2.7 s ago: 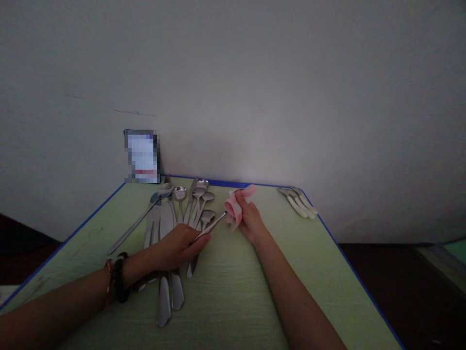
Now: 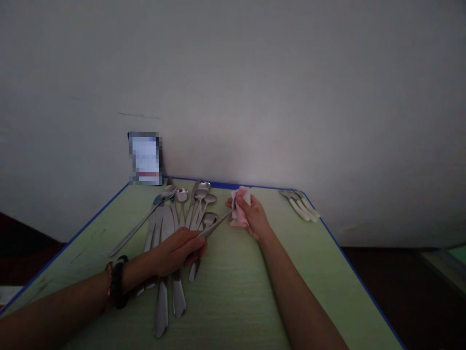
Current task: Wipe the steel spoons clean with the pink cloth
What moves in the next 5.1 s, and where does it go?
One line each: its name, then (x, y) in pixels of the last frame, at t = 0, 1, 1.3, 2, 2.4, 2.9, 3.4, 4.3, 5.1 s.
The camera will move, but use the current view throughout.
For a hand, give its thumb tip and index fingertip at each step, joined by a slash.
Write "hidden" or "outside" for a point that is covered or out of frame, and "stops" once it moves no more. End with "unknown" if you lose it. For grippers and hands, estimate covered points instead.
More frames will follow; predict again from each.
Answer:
pink cloth: (240, 206) (236, 201) (242, 195) (235, 200) (245, 198) (238, 204) (239, 205) (239, 206) (244, 202)
left hand: (206, 236)/(195, 260) (208, 239)/(197, 258) (209, 240)/(196, 260) (209, 242)/(196, 261) stops
right hand: (238, 196)/(238, 194) (240, 195)/(236, 198) (252, 188)/(246, 191) (238, 196)/(235, 197) (250, 189)/(242, 190) (237, 197)/(234, 197) (240, 197)/(236, 199) (237, 199)/(235, 199) (248, 191)/(240, 193)

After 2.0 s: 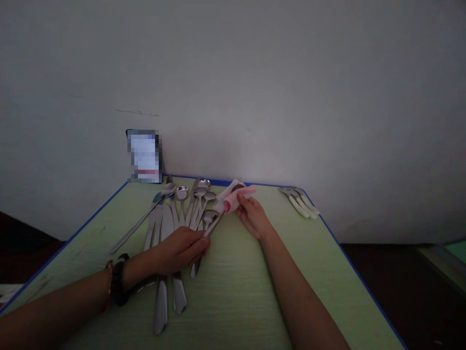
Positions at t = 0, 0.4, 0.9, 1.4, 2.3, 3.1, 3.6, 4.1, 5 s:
pink cloth: (235, 197) (244, 196) (238, 202) (239, 202) (239, 204) (244, 200) (240, 204) stops
left hand: (210, 239)/(196, 258) (209, 240)/(194, 261) (209, 242)/(194, 262) (208, 242)/(194, 262) (207, 245)/(194, 261) (209, 243)/(192, 262) (208, 246)/(192, 266) (208, 245)/(191, 265) (208, 249)/(195, 267)
right hand: (238, 193)/(235, 195) (250, 186)/(242, 188) (237, 195)/(234, 194) (240, 194)/(236, 196) (237, 197)/(235, 197) (248, 189)/(240, 191) (237, 194)/(236, 198) (235, 200)/(236, 197) (235, 201)/(235, 197)

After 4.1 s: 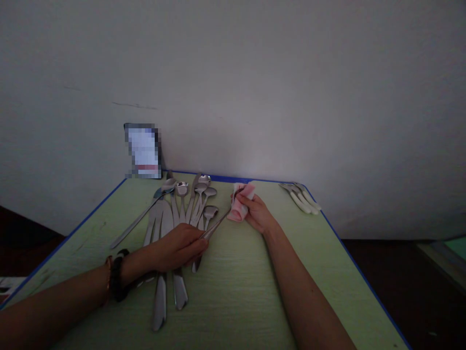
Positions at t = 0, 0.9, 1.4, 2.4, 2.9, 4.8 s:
steel spoon: (224, 216) (225, 215) (226, 217) (229, 223) (226, 223) (226, 213)
left hand: (209, 240)/(192, 260) (209, 244)/(196, 262) (213, 242)/(198, 257) (213, 244)/(209, 251) (212, 245)/(214, 248) (212, 247)/(214, 245)
right hand: (237, 196)/(238, 193) (236, 196)/(236, 193) (240, 190)/(239, 190) (236, 192)/(236, 192) (235, 193)/(235, 192) (258, 179)/(243, 182)

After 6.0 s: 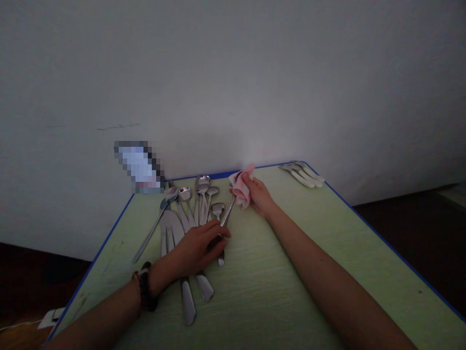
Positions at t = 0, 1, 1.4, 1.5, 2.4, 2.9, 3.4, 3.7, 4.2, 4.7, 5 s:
steel spoon: (230, 208) (232, 209) (232, 208) (232, 208) (231, 210) (231, 210) (231, 210) (232, 210) (231, 210) (228, 201) (219, 202)
left hand: (224, 241)/(229, 239) (224, 244)/(236, 236) (225, 244)/(236, 238) (225, 244)/(236, 238) (226, 245)/(237, 239) (225, 245)/(236, 239) (226, 245)/(236, 239) (226, 244)/(236, 239) (225, 244)/(235, 239) (216, 235)/(224, 234) (204, 225)/(207, 213)
right hand: (242, 173)/(239, 180) (239, 175)/(234, 184) (243, 170)/(233, 182) (241, 173)/(234, 184) (237, 177)/(235, 185) (237, 177)/(235, 185) (237, 177)/(235, 186) (237, 177)/(236, 186) (237, 177)/(235, 185) (248, 166)/(235, 178) (235, 180)/(235, 186)

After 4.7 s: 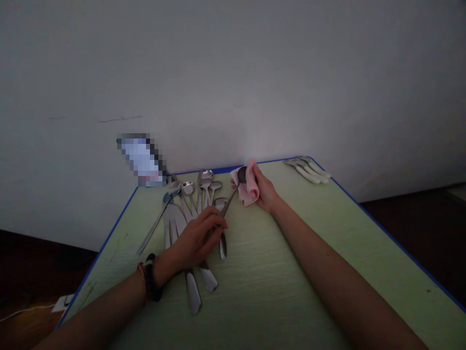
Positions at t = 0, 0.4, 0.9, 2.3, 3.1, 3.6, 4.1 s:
steel spoon: (232, 195) (222, 197) (225, 197) (231, 196) (231, 187) (243, 174) (231, 184)
pink cloth: (248, 185) (243, 186) (244, 186) (247, 183) (250, 178) (259, 176) (248, 179)
left hand: (219, 229)/(227, 228) (208, 219)/(211, 208) unknown
right hand: (252, 161)/(238, 173) (239, 175)/(238, 180) (239, 175)/(238, 179) (243, 171)/(243, 172) (250, 168)/(249, 168) (262, 163)/(260, 164) (252, 166)/(250, 168)

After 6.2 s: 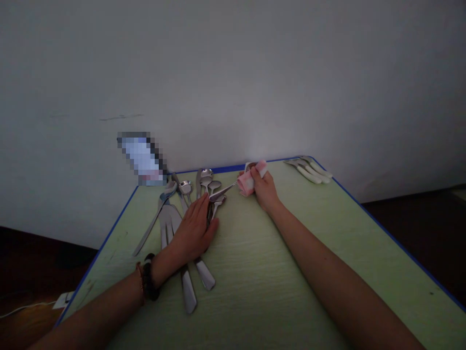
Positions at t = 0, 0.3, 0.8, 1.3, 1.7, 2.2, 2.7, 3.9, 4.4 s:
steel spoon: (232, 186) (230, 192) (229, 191) (228, 196) (227, 193) (228, 193) (229, 198) (232, 200) (237, 197)
pink cloth: (250, 179) (249, 180) (247, 182) (244, 186) (243, 181) (239, 181) (242, 184) (243, 183) (248, 180)
left hand: (215, 218)/(213, 196) (215, 213)/(223, 199) (212, 214)/(222, 209) (213, 219)/(223, 217) (210, 218)/(221, 221) (213, 224)/(226, 225) (216, 226)/(225, 232) (224, 230)/(232, 225) (223, 233)/(236, 225)
right hand: (251, 165)/(249, 168) (251, 166)/(245, 170) (247, 168)/(243, 174) (241, 171)/(239, 176) (253, 161)/(248, 172) (241, 179)/(241, 172) (242, 181)/(241, 178) (243, 172)/(241, 175) (252, 161)/(246, 169)

